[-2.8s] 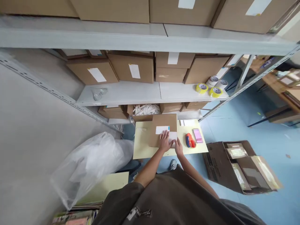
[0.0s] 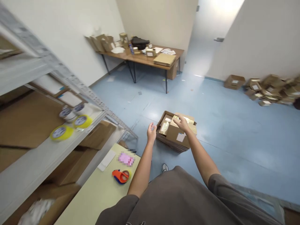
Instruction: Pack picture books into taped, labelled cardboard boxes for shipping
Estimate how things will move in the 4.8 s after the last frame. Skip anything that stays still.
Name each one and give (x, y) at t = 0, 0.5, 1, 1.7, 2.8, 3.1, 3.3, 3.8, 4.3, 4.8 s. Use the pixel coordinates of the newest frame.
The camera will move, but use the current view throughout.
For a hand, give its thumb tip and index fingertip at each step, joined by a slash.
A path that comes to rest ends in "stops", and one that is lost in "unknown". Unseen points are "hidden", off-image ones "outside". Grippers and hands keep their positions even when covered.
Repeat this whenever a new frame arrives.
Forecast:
orange and blue tape dispenser: (121, 176) (121, 176) (121, 177) (120, 178) outside outside outside (23, 188) (37, 172) (33, 174)
left hand: (155, 125)/(153, 122) (88, 181)/(86, 175) outside (97, 195)/(96, 188) outside outside outside outside outside outside
right hand: (173, 120)/(173, 114) (104, 161)/(102, 153) outside/(42, 224) (121, 182)/(122, 179) outside/(67, 222) outside outside (34, 192)/(31, 184) (45, 172)/(39, 169) (6, 213)/outside

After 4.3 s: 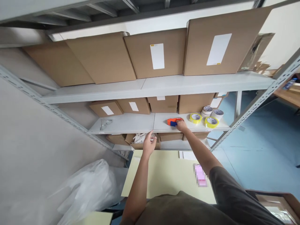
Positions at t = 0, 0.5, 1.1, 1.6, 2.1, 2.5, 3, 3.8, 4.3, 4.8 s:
small blue picture book: hidden outside outside outside outside outside outside (135, 166) (156, 153) (146, 149)
left hand: (156, 136)/(153, 130) (150, 140)/(151, 136) (122, 171)/(122, 165) outside outside outside outside (127, 173)/(128, 166) (150, 156)/(150, 150) (145, 153)/(148, 146)
right hand: (176, 126)/(175, 121) (168, 131)/(167, 125) (139, 155)/(138, 150) (62, 224)/(60, 215) outside outside outside (137, 170)/(141, 165) (161, 160)/(163, 153) (145, 160)/(146, 150)

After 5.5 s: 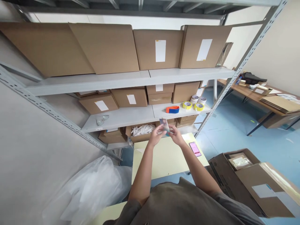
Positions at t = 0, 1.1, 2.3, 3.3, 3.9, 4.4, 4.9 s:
small blue picture book: (165, 126) (168, 131) (148, 152) (140, 148) stops
left hand: (165, 131)/(162, 124) (164, 135)/(161, 130) (144, 157)/(145, 151) (140, 154)/(139, 148) (162, 132)/(161, 128) (168, 128)/(168, 126) (165, 129)/(165, 127)
right hand: (167, 133)/(166, 125) (174, 135)/(173, 130) (149, 154)/(150, 153) (148, 148)/(149, 149) (178, 130)/(177, 128) (175, 111)/(173, 108) (174, 114)/(173, 110)

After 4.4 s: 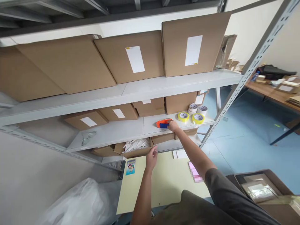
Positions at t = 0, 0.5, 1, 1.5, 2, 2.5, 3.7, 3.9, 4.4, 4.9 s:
orange and blue tape dispenser: (164, 124) (164, 125) (177, 161) (183, 174) (186, 176) stops
left hand: (157, 150)/(158, 146) (152, 153)/(153, 149) (156, 166)/(157, 160) (160, 181)/(161, 175) (152, 180)/(153, 173) outside/(83, 220) (89, 223)/(91, 219) (81, 221)/(79, 218) outside outside
right hand: (168, 126)/(166, 122) (166, 130)/(166, 125) (181, 169)/(179, 162) (186, 181)/(183, 176) (167, 166)/(165, 160) (110, 191)/(107, 184) (89, 210)/(88, 203) (87, 215)/(83, 211) (73, 224)/(72, 211) outside/(55, 224)

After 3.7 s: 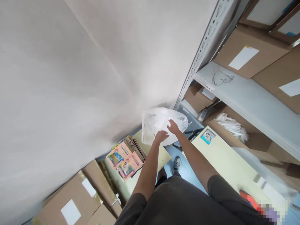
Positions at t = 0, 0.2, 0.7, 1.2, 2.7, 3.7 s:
white foam wrapping sheet: hidden hidden hidden (172, 133) (240, 165) (211, 167)
left hand: (167, 135)/(167, 133) (162, 126)/(160, 123) (156, 125)/(156, 125) (175, 127)/(174, 126) (241, 157)/(240, 156) (202, 147)/(201, 145)
right hand: (168, 126)/(167, 120) (165, 127)/(162, 121) (164, 128)/(165, 118) (177, 130)/(178, 129) (253, 183)/(245, 183) (234, 185)/(232, 186)

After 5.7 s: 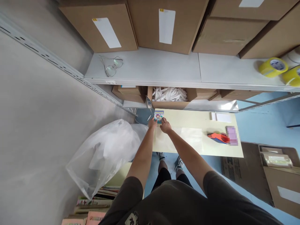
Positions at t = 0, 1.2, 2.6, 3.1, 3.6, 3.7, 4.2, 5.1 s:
small blue picture book: (159, 117) (162, 138) (173, 137) (173, 139) (173, 137) (174, 137) (175, 137) (183, 133)
white foam wrapping sheet: (183, 140) (183, 140) (185, 139) (184, 139) (185, 138) (185, 138) (185, 138) (187, 134)
right hand: (160, 126)/(160, 119) (167, 140)/(167, 139) (176, 140)/(176, 141) (177, 140)/(176, 141) (175, 143)/(172, 139) (174, 145)/(171, 139) (176, 139)/(175, 136) (189, 136)/(187, 135)

